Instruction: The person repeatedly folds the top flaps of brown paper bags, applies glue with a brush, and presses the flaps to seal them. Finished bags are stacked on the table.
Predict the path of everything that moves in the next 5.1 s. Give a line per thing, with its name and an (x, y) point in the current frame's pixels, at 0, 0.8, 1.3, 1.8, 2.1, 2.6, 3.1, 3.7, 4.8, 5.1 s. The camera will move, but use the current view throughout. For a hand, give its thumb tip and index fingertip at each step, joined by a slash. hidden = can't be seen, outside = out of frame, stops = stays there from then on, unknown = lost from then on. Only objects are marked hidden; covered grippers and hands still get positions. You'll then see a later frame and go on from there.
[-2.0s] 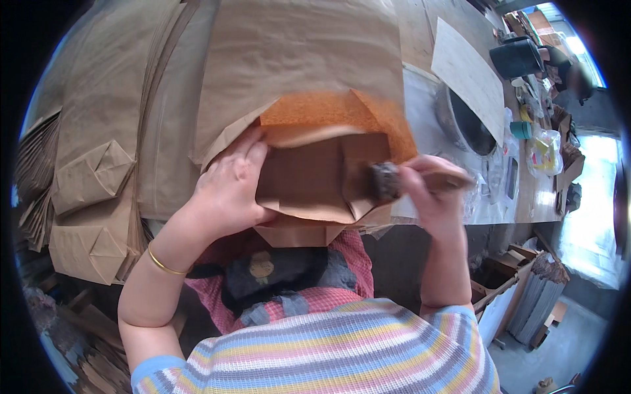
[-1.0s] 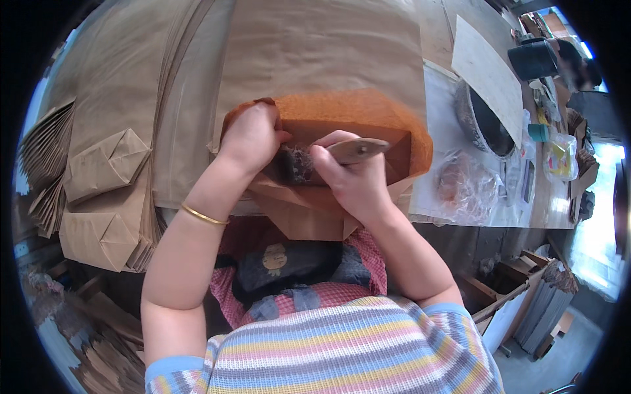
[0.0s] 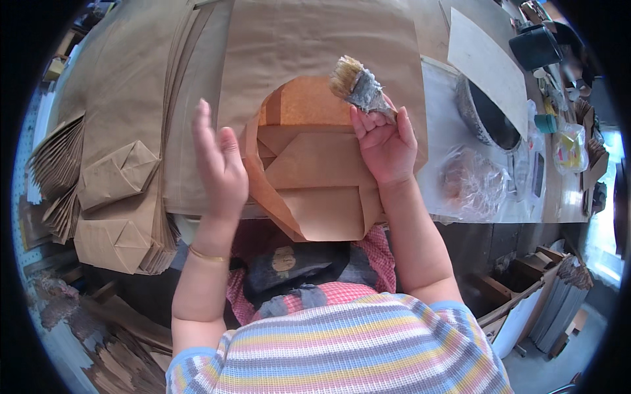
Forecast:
wooden-handled glue brush: (370, 97) (353, 153) (374, 242) (308, 217) (364, 262) (423, 154) (387, 69) (411, 142) (491, 171) (491, 171)
brown paper bag: (321, 98) (326, 92) (327, 95) (321, 95) (322, 104) (325, 86) (319, 73) (330, 68) (330, 75) (330, 83)
left hand: (262, 139)/(241, 112) (295, 150)/(293, 111) (298, 151)/(297, 112) (292, 132)/(296, 114) (290, 132)/(293, 113) (284, 135)/(290, 115) (287, 140)/(282, 123) (282, 139)/(276, 125) (262, 127)/(268, 124) (262, 157)/(276, 140)
right hand: (403, 108)/(378, 92) (384, 143)/(364, 139) (377, 252)/(367, 235) (315, 229)/(304, 213) (367, 263)/(362, 250) (411, 161)/(409, 150) (373, 71)/(374, 71) (413, 140)/(412, 115) (391, 140)/(386, 132) (392, 168)/(376, 147)

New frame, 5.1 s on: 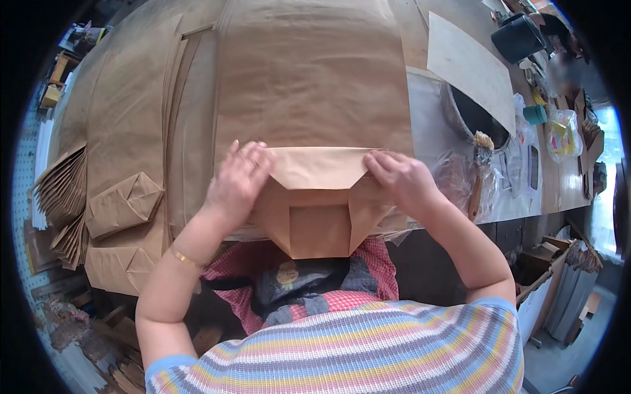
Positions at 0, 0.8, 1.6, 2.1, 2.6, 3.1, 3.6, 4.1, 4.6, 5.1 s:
brown paper bag: (314, 108) (313, 109) (312, 102) (315, 92) (250, 51) (122, 135) (127, 126) stops
brown paper bag: hidden (311, 233) (311, 233) (311, 233) (311, 233) (311, 233) (298, 92) (306, 101) stops
left hand: (259, 183)/(270, 166) (262, 214)/(263, 206) (286, 158)/(259, 158) (300, 205)/(278, 146) (241, 141)/(234, 125) (124, 209)/(126, 193) (252, 162)/(246, 136) (243, 156)/(244, 157) (241, 145)/(244, 145) (298, 200)/(301, 155)
right hand: (383, 182)/(365, 163) (376, 210)/(378, 201) (356, 158)/(370, 158) (335, 199)/(352, 151) (346, 170)/(341, 150) (344, 159)/(339, 149) (371, 150)/(376, 126) (379, 155)/(375, 152) (382, 146)/(379, 143) (317, 200)/(308, 151)

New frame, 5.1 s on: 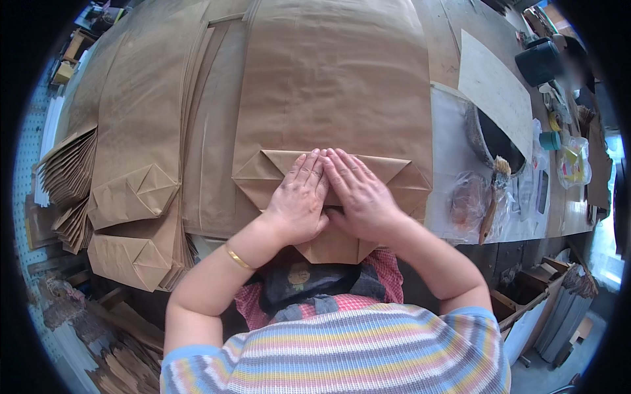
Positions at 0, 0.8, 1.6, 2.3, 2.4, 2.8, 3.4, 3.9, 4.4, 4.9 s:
wooden-handled glue brush: (495, 196) (495, 196) (495, 196) (495, 196) (495, 196) (495, 196) (495, 196) (509, 201) (519, 166) (434, 191)
brown paper bag: (335, 108) (353, 115) (341, 120) (344, 121) (339, 118) (336, 115) (344, 114) (353, 99) (365, 90) (340, 114)
left hand: (317, 206)/(325, 161) (306, 143)/(298, 122) (315, 116)/(315, 109) (289, 193)/(287, 171) (279, 186)/(285, 160) (286, 198)/(300, 169) (291, 173)/(286, 170) (282, 221)/(288, 186) (291, 224)/(298, 146) (306, 219)/(302, 130)
right hand: (337, 208)/(333, 158) (393, 166)/(398, 142) (366, 174)/(363, 169) (405, 198)/(397, 169) (414, 195)/(407, 165) (394, 233)/(393, 220) (458, 207)/(457, 197) (498, 211)/(502, 201) (520, 166)/(517, 162) (448, 171)/(440, 174)

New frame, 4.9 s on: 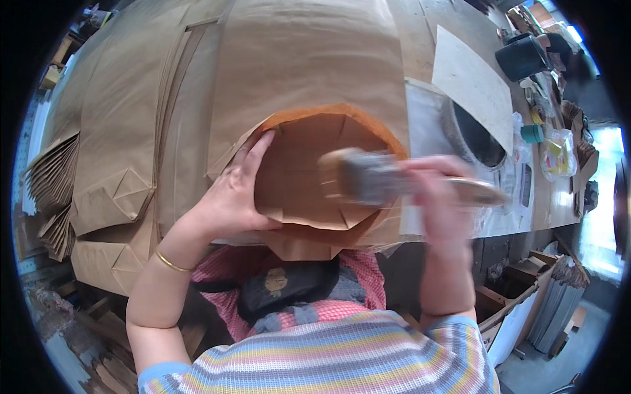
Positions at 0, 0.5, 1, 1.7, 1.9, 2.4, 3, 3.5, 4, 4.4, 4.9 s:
wooden-handled glue brush: (409, 183) (383, 163) (356, 187) (366, 170) (305, 170) (413, 147) (366, 108) (345, 122) (338, 124) (353, 239) (344, 269)
left hand: (279, 219)/(272, 128) (284, 215)/(281, 139) (266, 213)/(259, 187) (273, 167)/(267, 162) (277, 155)/(268, 150) (273, 152)/(269, 150) (270, 149)/(273, 147) (242, 154)/(231, 123) (293, 215)/(282, 168) (275, 177)/(277, 141) (276, 174)/(276, 138)
right hand: (423, 162)/(414, 165) (361, 156)/(360, 161) (354, 193)/(345, 177) (350, 162)/(348, 168) (298, 162)/(298, 168) (426, 150)/(411, 145) (397, 124)/(380, 112) (377, 124)/(353, 115) (368, 123)/(343, 117) (355, 232)/(344, 222) (343, 278)/(336, 264)

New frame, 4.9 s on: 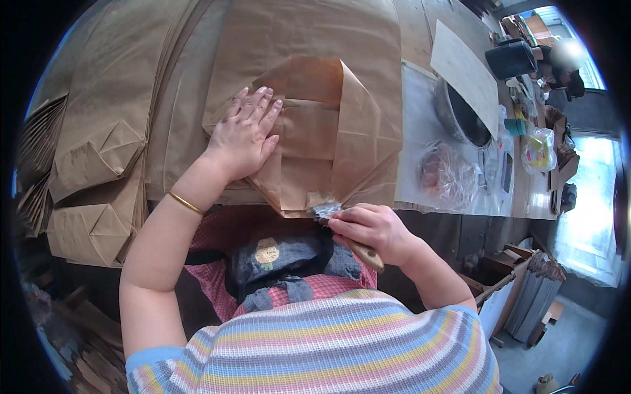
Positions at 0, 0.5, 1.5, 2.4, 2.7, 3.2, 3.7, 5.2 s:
wooden-handled glue brush: (343, 230) (307, 214) (368, 73) (437, 145) (461, 165) (460, 170) stops
brown paper bag: (308, 79) (303, 83) (310, 73) (323, 58) (320, 61) (314, 64) (312, 70) (319, 81)
left hand: (272, 136)/(276, 100) (272, 121)/(277, 104) (265, 127)/(278, 107) (261, 127)/(258, 113) (258, 114)/(256, 105) (245, 103)/(250, 100) (244, 126)/(254, 113) (251, 187)/(268, 168)
right hand: (341, 239)/(335, 223) (309, 225)/(298, 212) (360, 72)/(360, 74) (434, 150)/(437, 127) (443, 184)/(443, 168) (367, 119)/(366, 114) (366, 144)/(357, 124) (353, 198)/(351, 177)

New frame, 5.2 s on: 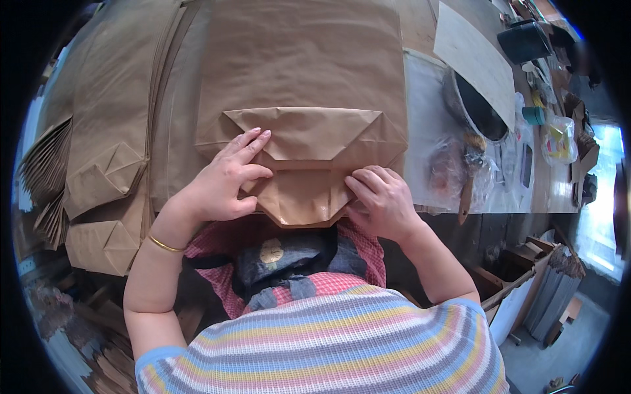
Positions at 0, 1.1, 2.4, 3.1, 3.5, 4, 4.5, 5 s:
brown paper bag: (304, 84) (302, 68) (102, 102) (113, 94) stops
brown paper bag: hidden (306, 200) (306, 200) (304, 66) (302, 75) (303, 73) (306, 71) (311, 71)
left hand: (249, 196)/(265, 176) (268, 127)/(248, 121) (91, 178)/(94, 157) (261, 112)/(249, 81) (227, 121)/(228, 120) (263, 168)/(238, 111) (277, 98)/(263, 80) (242, 98)/(261, 93)
right hand: (356, 202)/(352, 181) (336, 123)/(357, 125) (329, 135)/(325, 128) (352, 118)/(362, 95) (373, 126)/(366, 118) (325, 170)/(347, 110) (357, 111)/(355, 98) (274, 108)/(281, 108)

